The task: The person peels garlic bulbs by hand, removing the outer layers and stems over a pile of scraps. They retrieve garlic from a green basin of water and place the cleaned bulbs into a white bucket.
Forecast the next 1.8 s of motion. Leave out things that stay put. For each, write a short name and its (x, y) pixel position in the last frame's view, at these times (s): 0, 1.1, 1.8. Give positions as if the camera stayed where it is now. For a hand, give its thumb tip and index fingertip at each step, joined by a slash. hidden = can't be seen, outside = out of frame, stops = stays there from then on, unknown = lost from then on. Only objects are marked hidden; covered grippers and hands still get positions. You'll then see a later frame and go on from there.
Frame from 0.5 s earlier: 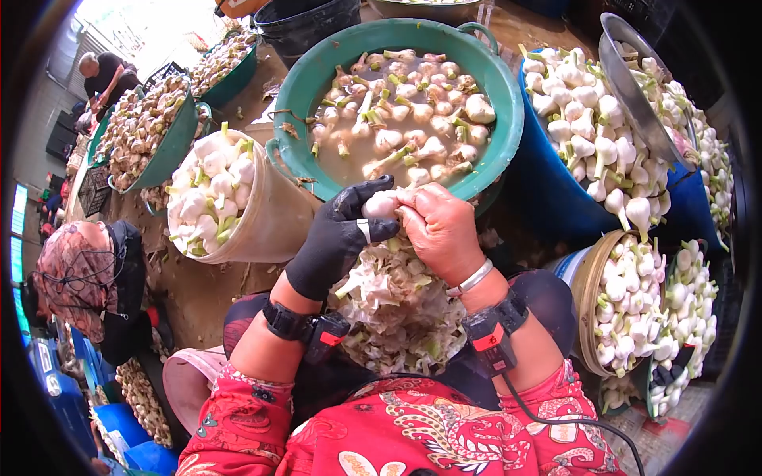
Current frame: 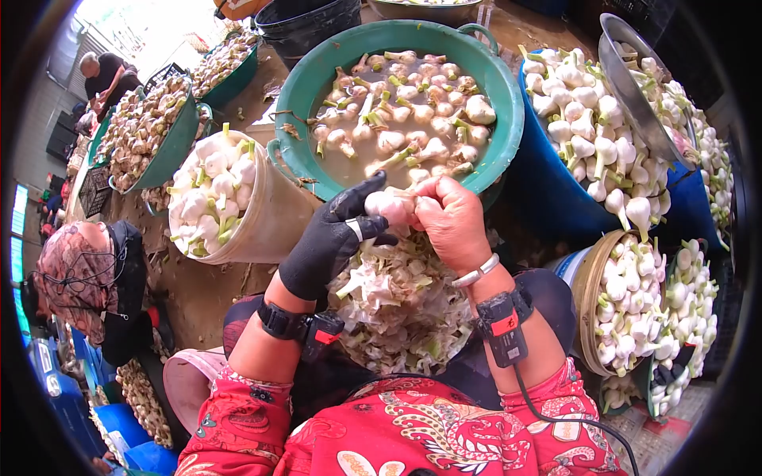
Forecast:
pale pinkish-white garlic bulb: (389, 207) (178, 231) hidden
left hand: (386, 225)/(392, 186) (169, 231)/(167, 217) (391, 183)/(391, 168)
right hand: (414, 205)/(412, 205) (375, 255)/(379, 258) (479, 162)/(476, 154)

